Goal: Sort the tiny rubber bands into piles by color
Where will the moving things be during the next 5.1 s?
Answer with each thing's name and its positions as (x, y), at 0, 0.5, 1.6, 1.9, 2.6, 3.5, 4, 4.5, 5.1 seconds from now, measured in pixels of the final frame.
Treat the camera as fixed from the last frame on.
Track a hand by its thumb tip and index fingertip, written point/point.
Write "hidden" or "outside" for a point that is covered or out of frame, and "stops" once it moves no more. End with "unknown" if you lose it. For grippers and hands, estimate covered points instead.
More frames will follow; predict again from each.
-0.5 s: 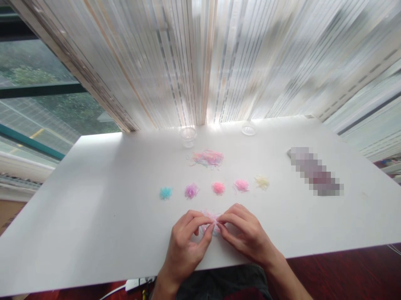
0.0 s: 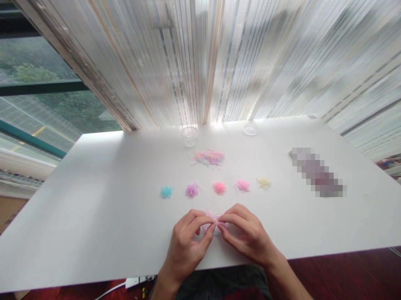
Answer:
purple rubber band: (217, 222) (216, 222) (217, 223) (216, 223) (216, 221) (216, 220) (188, 192) (192, 190) hidden
left hand: (212, 225)/(214, 224) (212, 225)/(215, 225) (212, 227)/(216, 227) (209, 227)/(215, 227) (211, 226)/(216, 224) (210, 222)/(214, 222) (185, 194)/(186, 193) (190, 193)/(190, 190) (204, 224)/(212, 216)

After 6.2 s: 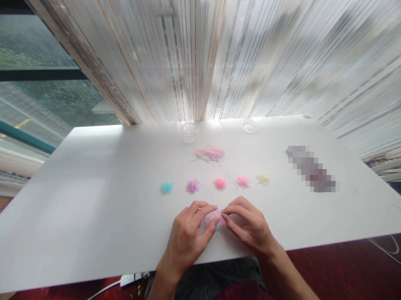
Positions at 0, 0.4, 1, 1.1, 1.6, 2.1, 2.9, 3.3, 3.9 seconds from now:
yellow rubber band: hidden (221, 215) (218, 212) (218, 213) (220, 213) (219, 214) (221, 212) (269, 185) (270, 180)
right hand: (224, 215)/(222, 216) (225, 217)/(222, 217) (223, 215)/(220, 215) (223, 215)/(220, 214) (223, 216)/(218, 215) (223, 215)/(220, 215) (225, 213)/(221, 213) (269, 188)/(267, 189) (273, 182)/(271, 181)

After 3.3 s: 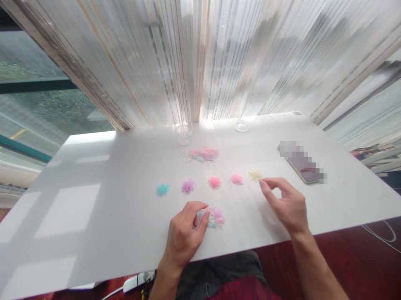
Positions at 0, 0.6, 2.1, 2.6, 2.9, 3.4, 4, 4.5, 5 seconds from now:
left hand: (206, 213)/(206, 208) (205, 213)/(207, 209) (208, 213)/(211, 210) (211, 214)/(215, 207) (211, 212)/(214, 210) (209, 212)/(212, 213) (209, 213)/(211, 208) (208, 212)/(210, 212) (208, 213)/(210, 212)
right hand: (260, 184)/(258, 184) (265, 178)/(263, 177) (226, 208)/(223, 209) (224, 208)/(220, 209) (225, 208)/(220, 209) (227, 206)/(224, 208) (223, 206)/(221, 209) (217, 213)/(215, 211) (218, 211)/(216, 212)

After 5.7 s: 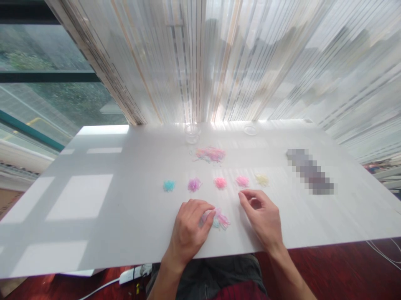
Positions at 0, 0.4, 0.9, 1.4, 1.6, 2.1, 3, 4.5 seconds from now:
light pink rubber band: (239, 193) (246, 186) (247, 185) (244, 182) hidden hidden hidden hidden
right hand: (241, 194)/(240, 195) (248, 186)/(248, 189) (248, 185)/(248, 188) (246, 181)/(248, 184) (244, 188)/(246, 189) (228, 217)/(224, 216) (226, 212)/(220, 206) (226, 212)/(223, 212)

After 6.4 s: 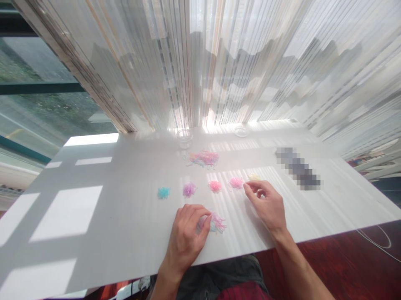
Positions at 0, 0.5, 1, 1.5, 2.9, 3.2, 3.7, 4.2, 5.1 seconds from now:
light pink rubber band: hidden hidden hidden hidden (213, 215) (214, 214) (215, 215) (216, 214) (235, 195)
right hand: (245, 185)/(245, 187) (237, 184)/(240, 185) (233, 202)/(231, 202) (219, 216)/(215, 215) (219, 216)/(216, 217) (220, 215)/(217, 216) (220, 215)/(218, 217) (220, 214)/(218, 217) (237, 197)/(236, 199)

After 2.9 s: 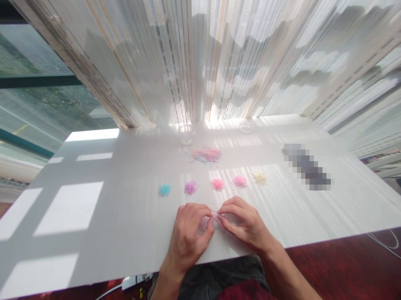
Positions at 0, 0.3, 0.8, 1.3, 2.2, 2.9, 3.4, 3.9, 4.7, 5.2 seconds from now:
light pink rubber band: (215, 214) (216, 213) (217, 214) (217, 213) (238, 194) (244, 182) hidden hidden hidden hidden
pink rubber band: hidden hidden hidden hidden hidden hidden (223, 222) (222, 223) (218, 215) (220, 215)
left hand: (209, 217)/(213, 218) (209, 216)/(213, 217) (210, 217)/(215, 215) (211, 217)/(213, 219) (208, 216)/(210, 214) (209, 216)/(212, 214) (215, 225)/(220, 220) (214, 221)/(218, 223) (211, 216)/(214, 214) (211, 215)/(213, 208)
right hand: (221, 215)/(218, 216) (222, 215)/(219, 215) (222, 215)/(219, 216) (222, 214)/(219, 216) (240, 197)/(239, 198) (246, 185)/(246, 183) (230, 223)/(224, 222) (227, 226)/(225, 229) (225, 216)/(222, 217) (226, 216)/(223, 217)

